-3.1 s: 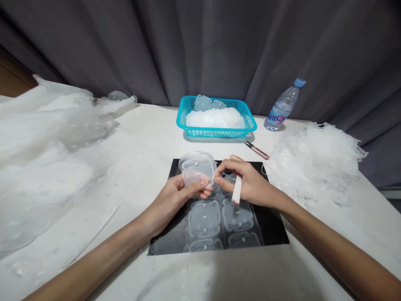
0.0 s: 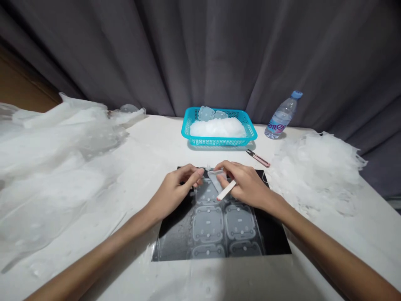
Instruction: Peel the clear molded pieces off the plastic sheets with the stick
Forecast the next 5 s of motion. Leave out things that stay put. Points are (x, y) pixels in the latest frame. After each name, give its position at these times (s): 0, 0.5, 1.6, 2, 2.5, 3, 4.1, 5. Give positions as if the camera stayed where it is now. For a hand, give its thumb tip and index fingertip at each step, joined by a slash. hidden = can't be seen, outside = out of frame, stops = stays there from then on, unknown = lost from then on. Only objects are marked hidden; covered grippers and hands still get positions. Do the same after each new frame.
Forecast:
flat white stick: (227, 190) (224, 196) (235, 174) (229, 173) (227, 177) (240, 179) (248, 191) (364, 152)
clear molded piece: (215, 180) (215, 189) (217, 181) (209, 177) (217, 176) (214, 174) (225, 176) hidden
left hand: (205, 171)/(203, 180) (215, 171)/(212, 176) (214, 164)/(205, 170) (217, 175)/(215, 178) (218, 184)/(219, 187) (216, 175)/(217, 177) (217, 182)/(220, 176) (220, 203)/(223, 178)
right hand: (220, 178)/(216, 174) (217, 187)/(221, 184) (223, 175)/(222, 179) (227, 172)/(222, 174) (225, 174)/(222, 176) (227, 176)/(226, 176) (236, 175)/(240, 179) (367, 140)/(352, 142)

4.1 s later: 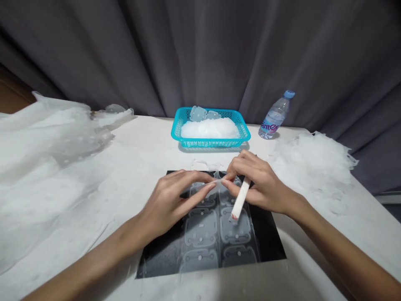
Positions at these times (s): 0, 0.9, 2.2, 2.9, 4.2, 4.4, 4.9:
flat white stick: (241, 198) (356, 153) (259, 220) (259, 228) (270, 217) (269, 218) (275, 214)
left hand: (208, 188)/(211, 181) (213, 210)/(216, 183) (229, 212)/(227, 192) (231, 213)/(228, 192) stops
right hand: (227, 181)/(232, 185) (358, 141)/(344, 142) (237, 211)/(230, 211) (236, 211)/(230, 211) (246, 209)/(241, 211) (243, 210)/(238, 210) (249, 207)/(244, 207)

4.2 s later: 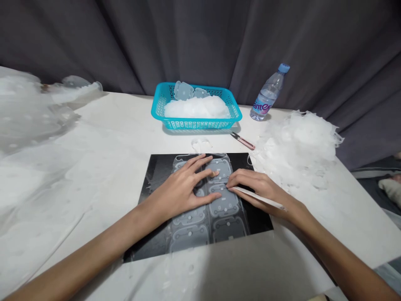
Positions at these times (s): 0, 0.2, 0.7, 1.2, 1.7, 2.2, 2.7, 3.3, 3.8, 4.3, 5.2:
flat white stick: (257, 196) (256, 197) (262, 193) (251, 202) (255, 171) (258, 187) (251, 186) (251, 190) (260, 175) (251, 190) (225, 172)
clear molded piece: (219, 170) (219, 170) (219, 170) (219, 170) (223, 158) (214, 166) (217, 166) (220, 170) (221, 170) (219, 174) (220, 189)
left hand: (220, 196)/(217, 175) (220, 196)/(217, 174) (220, 195)/(217, 174) (220, 194)/(216, 173) (222, 194)/(214, 152) (214, 160)/(214, 181) (220, 169)/(217, 172) (228, 175)/(223, 176) (228, 179)/(227, 176) (227, 173)/(226, 175) (222, 180)/(218, 186)
right hand: (234, 191)/(228, 193) (231, 191)/(226, 192) (237, 189)/(232, 189) (229, 190)/(221, 189) (232, 158)/(225, 160) (225, 179)/(214, 174) (235, 168)/(229, 172) (231, 178)/(233, 182) (239, 172)/(232, 172) (231, 175)/(230, 178) (213, 175)/(216, 173)

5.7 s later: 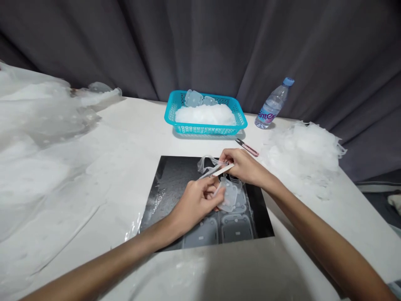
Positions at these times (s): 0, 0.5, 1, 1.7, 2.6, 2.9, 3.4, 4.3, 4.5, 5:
flat white stick: (224, 170) (241, 166) (248, 168) (245, 172) (235, 163) (234, 167) (235, 162) (243, 158) (247, 177) (276, 149)
clear molded piece: (227, 195) (227, 192) (217, 188) (213, 186) (212, 179) (212, 183) (212, 179) (215, 193) (216, 191) (253, 145)
left hand: (227, 189)/(215, 198) (222, 192)/(213, 202) (221, 189)/(216, 197) (224, 182)/(221, 183) (218, 173)/(209, 169) (221, 179)/(218, 178) (219, 175)/(213, 173) (227, 191)/(217, 186) (226, 189)/(217, 184) (212, 188)/(213, 172)
right hand: (222, 169)/(222, 168) (224, 177)/(225, 180) (230, 179)/(229, 181) (226, 178)/(226, 179) (220, 171)/(224, 175) (221, 174)/(223, 176) (226, 172)/(225, 176) (239, 153)/(236, 152) (232, 172)/(232, 173) (271, 142)/(270, 144)

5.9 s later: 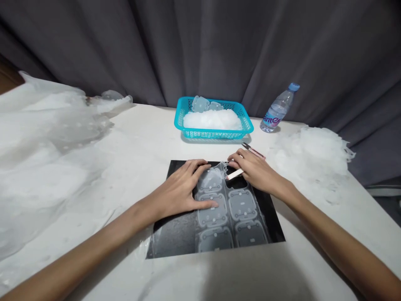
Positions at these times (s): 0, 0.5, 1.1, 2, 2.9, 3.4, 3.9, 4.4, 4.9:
flat white stick: (236, 174) (240, 177) (246, 160) (245, 190) (240, 204) (248, 192) (238, 198) (250, 169) (250, 180)
clear molded piece: (211, 180) (208, 181) (211, 176) (211, 176) (211, 176) (211, 176) (211, 176) (220, 157) (214, 168)
left hand: (218, 204)/(214, 169) (213, 187)/(202, 184) (207, 169)/(201, 146) (213, 200)/(215, 178) (214, 200)/(213, 177) (215, 201)/(214, 176) (214, 195)/(208, 172) (213, 187)/(198, 198) (213, 162)/(214, 179)
right hand: (235, 163)/(231, 164) (240, 171)/(237, 173) (239, 163)/(234, 162) (219, 186)/(219, 189) (216, 192)/(213, 195) (224, 190)/(221, 193) (216, 189)/(210, 184) (232, 159)/(229, 164) (220, 176)/(217, 177)

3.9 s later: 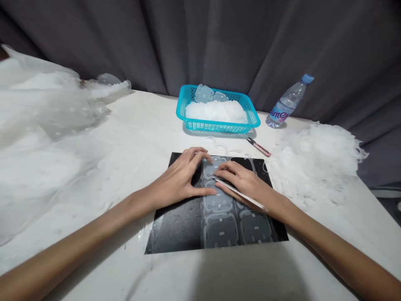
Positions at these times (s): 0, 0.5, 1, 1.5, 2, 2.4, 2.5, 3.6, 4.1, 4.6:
flat white stick: (241, 195) (255, 165) (255, 177) (248, 178) (246, 178) (246, 181) (245, 183) (257, 180) stops
clear molded piece: (215, 169) (225, 151) (218, 163) (214, 160) (215, 161) (215, 162) (215, 163) (222, 169) (223, 169) (220, 165)
left hand: (216, 191)/(210, 166) (215, 182)/(199, 193) (217, 156)/(217, 174) (217, 161)/(223, 158) (218, 161)/(224, 162) (223, 165)/(224, 165) (223, 167)/(223, 166) (225, 175)/(226, 178) (224, 176)/(227, 180) (227, 170)/(225, 172)
right hand: (219, 184)/(212, 179) (236, 154)/(232, 158) (224, 171)/(220, 172) (233, 161)/(231, 169) (227, 168)/(229, 171) (229, 170)/(230, 172) (228, 170)/(230, 172) (230, 174)/(233, 172) (231, 170)/(232, 172) (232, 168)/(233, 173)

